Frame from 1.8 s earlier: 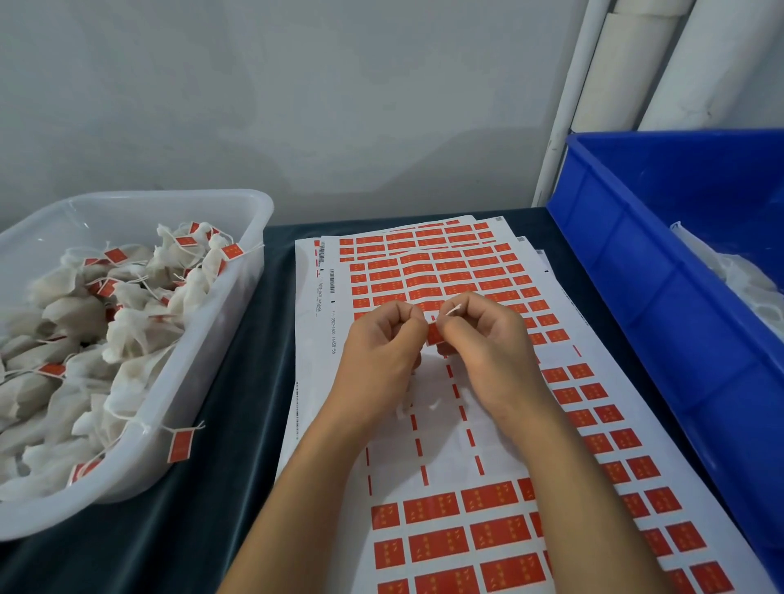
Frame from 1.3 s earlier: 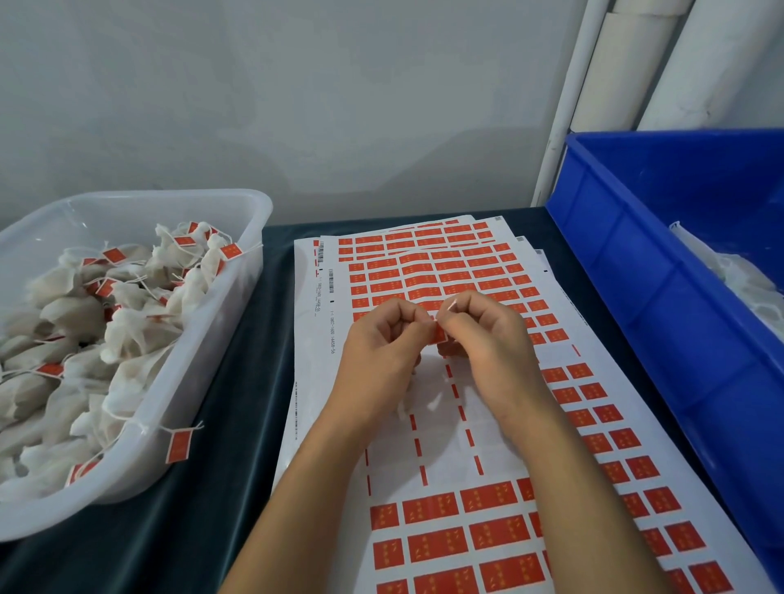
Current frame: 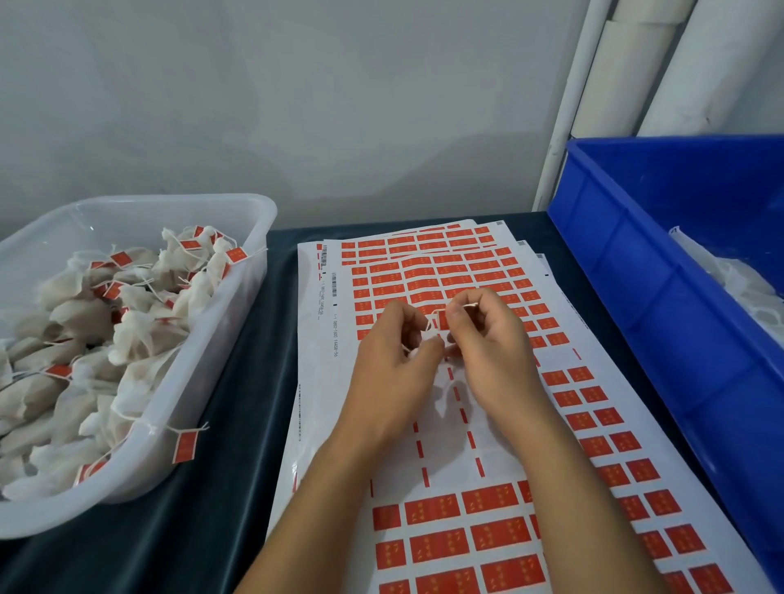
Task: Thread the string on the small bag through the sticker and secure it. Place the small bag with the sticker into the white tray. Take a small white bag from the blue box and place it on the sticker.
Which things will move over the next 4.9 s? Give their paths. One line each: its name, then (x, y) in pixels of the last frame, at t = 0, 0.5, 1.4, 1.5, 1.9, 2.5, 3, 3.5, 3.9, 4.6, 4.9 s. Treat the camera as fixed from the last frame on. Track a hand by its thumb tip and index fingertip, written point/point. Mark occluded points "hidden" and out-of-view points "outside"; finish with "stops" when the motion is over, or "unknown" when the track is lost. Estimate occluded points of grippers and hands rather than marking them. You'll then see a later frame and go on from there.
small white drawstring bag: (434, 343) (418, 360) (151, 395) (153, 353) (130, 371) (93, 400) stops
red sticker: (442, 320) (440, 319) hidden hidden hidden (146, 395) stops
small white drawstring bag: hidden hidden hidden hidden hidden (741, 247) (741, 247) (702, 236) (695, 212) (432, 313) (416, 327)
left hand: (439, 333)/(432, 332) (437, 353)/(424, 372) (92, 365)/(86, 354) (117, 390)/(108, 365) (169, 345)/(148, 314) (487, 367)/(469, 311) (523, 361)/(503, 318) (499, 354)/(488, 327) (498, 351)/(487, 323) (412, 301)/(394, 269) (398, 305)/(400, 304)
right hand: (451, 301)/(446, 305) (447, 301)/(448, 302) (136, 367)/(68, 323) (127, 369)/(81, 330) (200, 322)/(183, 272) (445, 332)/(447, 313) (569, 245)/(564, 250) (685, 246)/(693, 259) (712, 208)/(715, 225) (427, 291)/(423, 245) (410, 300)/(428, 262)

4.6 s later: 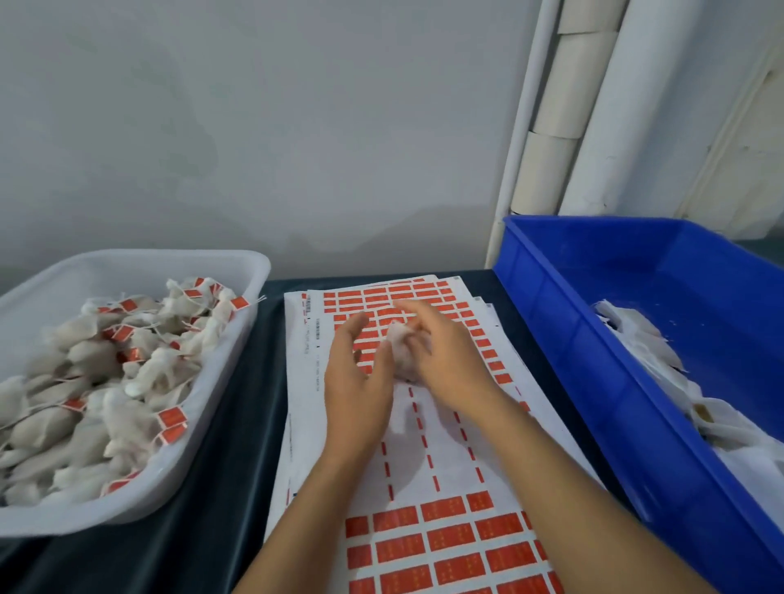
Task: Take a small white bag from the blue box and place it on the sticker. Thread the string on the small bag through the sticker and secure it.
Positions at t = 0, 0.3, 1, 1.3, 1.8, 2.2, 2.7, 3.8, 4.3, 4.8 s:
small white drawstring bag: (402, 348) (390, 358) (380, 355) (390, 347) (400, 365) (402, 365) (408, 366) (424, 374) (402, 362) (410, 359)
left hand: (386, 340)/(371, 315) (374, 344)/(375, 344) (370, 341)/(382, 346) (362, 347)/(379, 340) (393, 341)/(382, 323) (383, 347)/(387, 344) (427, 366)/(417, 349) (432, 369)/(428, 400) (406, 348)/(425, 369) (425, 361)/(434, 369)
right hand: (397, 333)/(394, 297) (384, 340)/(398, 310) (373, 363)/(380, 326) (386, 355)/(394, 327) (416, 330)/(411, 325) (435, 325)/(423, 329) (445, 323)/(433, 327) (491, 317)/(472, 323) (429, 330)/(422, 315) (431, 330)/(422, 335)

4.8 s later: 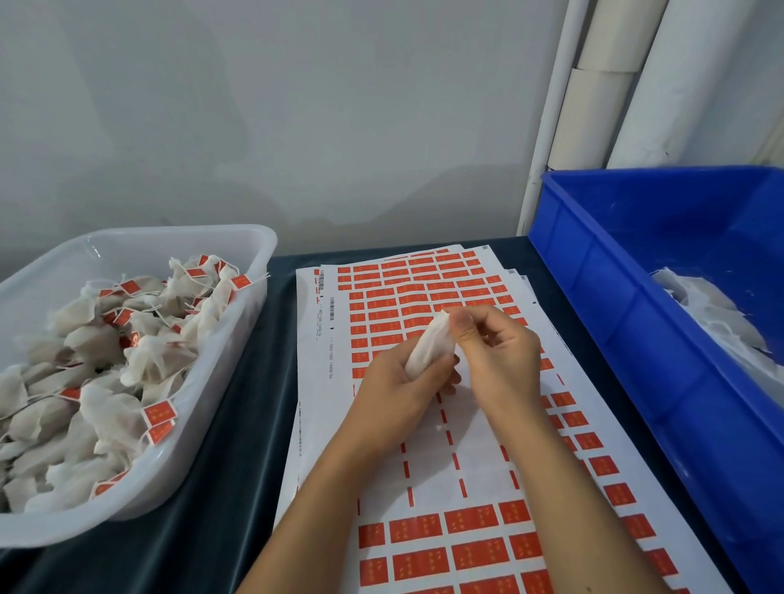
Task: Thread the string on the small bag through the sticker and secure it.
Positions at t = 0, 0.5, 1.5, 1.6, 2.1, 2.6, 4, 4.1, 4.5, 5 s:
small white drawstring bag: (431, 345) (436, 360) (442, 363) (442, 361) (442, 362) (409, 344) (429, 367) (429, 367) (426, 357) (405, 344)
left hand: (451, 345)/(460, 354) (440, 337)/(465, 351) (436, 340)/(456, 364) (436, 342)/(458, 360) (442, 352)/(460, 378) (409, 319)/(427, 314) (449, 362)/(449, 364) (448, 361)/(447, 362) (437, 344)/(443, 351) (414, 331)/(416, 333)
right hand: (457, 309)/(446, 315) (456, 309)/(447, 313) (472, 315)/(466, 323) (472, 311)/(467, 318) (477, 308)/(467, 320) (430, 331)/(425, 336) (433, 324)/(435, 335) (433, 324)/(436, 335) (435, 323)/(434, 334) (422, 339)/(417, 336)

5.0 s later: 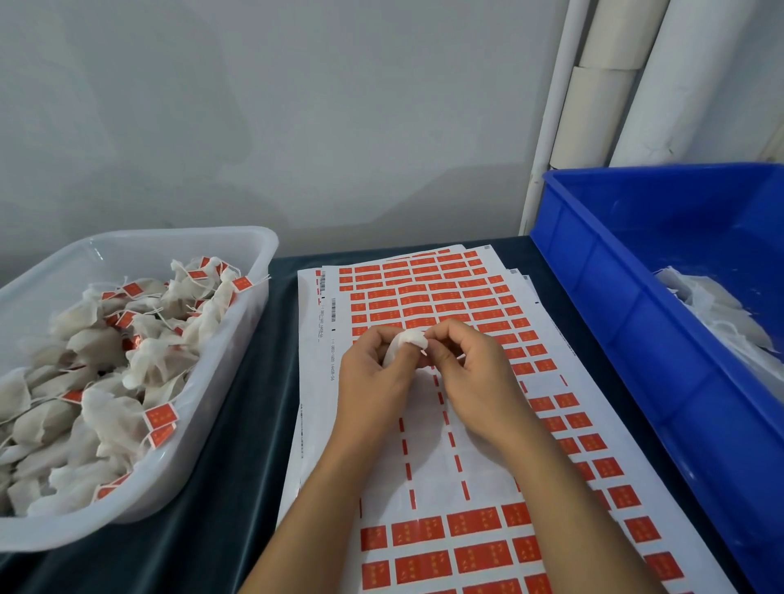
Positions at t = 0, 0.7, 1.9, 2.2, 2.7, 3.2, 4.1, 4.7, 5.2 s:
small white drawstring bag: (407, 345) (408, 348) (399, 358) (404, 358) (407, 359) (417, 368) (426, 369) (425, 376) (403, 383)
left hand: (416, 333)/(418, 334) (420, 336)/(434, 360) (408, 337)/(423, 357) (413, 336)/(428, 355) (419, 329)/(420, 333) (422, 337)/(439, 354) (431, 341)/(448, 355) (437, 341)/(451, 346) (402, 320)/(412, 329)
right hand: (423, 340)/(418, 337) (423, 335)/(422, 329) (413, 348)/(415, 327) (416, 349)/(420, 336) (429, 332)/(431, 325) (457, 321)/(460, 320) (472, 317)/(482, 320) (472, 311)/(476, 311) (485, 328)/(498, 322)

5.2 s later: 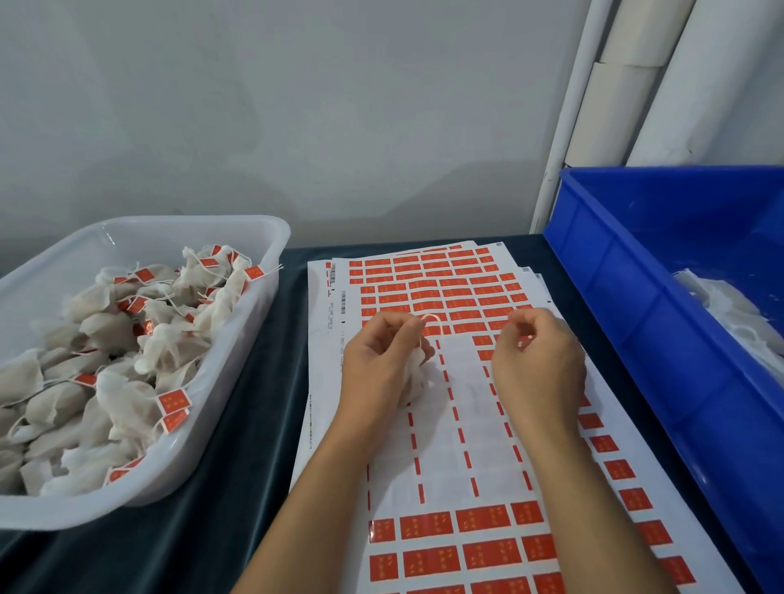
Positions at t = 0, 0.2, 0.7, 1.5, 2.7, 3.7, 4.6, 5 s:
small white drawstring bag: (414, 377) (416, 377) (418, 378) (421, 380) (375, 363) (387, 363) (372, 359) (361, 355)
left hand: (415, 314)/(425, 323) (410, 315)/(423, 325) (411, 320)/(423, 331) (410, 321)/(421, 328) (337, 311)/(348, 312) (353, 319)/(366, 321) (321, 317)/(336, 318) (313, 318)/(323, 316)
right hand: (497, 324)/(511, 319) (465, 343)/(505, 331) (466, 347)/(499, 334) (453, 344)/(489, 326) (384, 378)/(411, 331) (404, 370)/(410, 346) (399, 370)/(401, 350) (393, 374)/(395, 352)

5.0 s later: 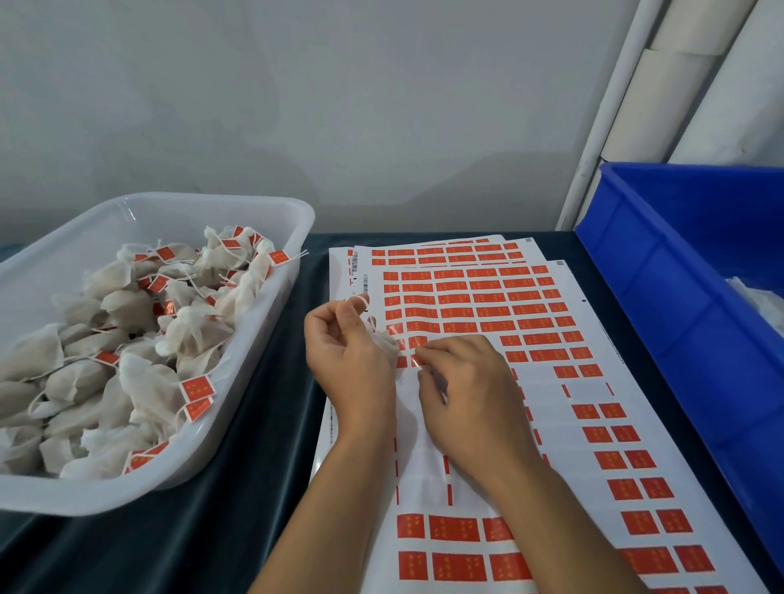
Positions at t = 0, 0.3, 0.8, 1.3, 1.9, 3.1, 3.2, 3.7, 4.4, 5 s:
small white drawstring bag: (386, 348) (385, 348) (384, 348) (380, 343) (391, 348) (421, 345) (421, 345) (427, 349) (436, 354) (437, 356)
red sticker: (419, 361) (417, 360) (416, 361) (396, 354) (439, 327) (484, 381) (483, 382) (487, 383) stops
left hand: (338, 307)/(349, 306) (331, 306)/(344, 304) (331, 306)/(342, 304) (339, 297)/(345, 299) (353, 293)/(362, 296) (451, 312)/(457, 320) (453, 313)/(459, 324) (459, 318)/(465, 330) (472, 327)/(477, 340) (471, 325)/(482, 340)
right hand: (417, 370)/(420, 347) (412, 373)/(414, 344) (414, 369)/(409, 349) (412, 371)/(393, 342) (450, 328)/(454, 308) (486, 311)/(465, 316) (482, 313)/(463, 320) (486, 313)/(468, 331) (498, 309)/(478, 338) (489, 307)/(475, 315)

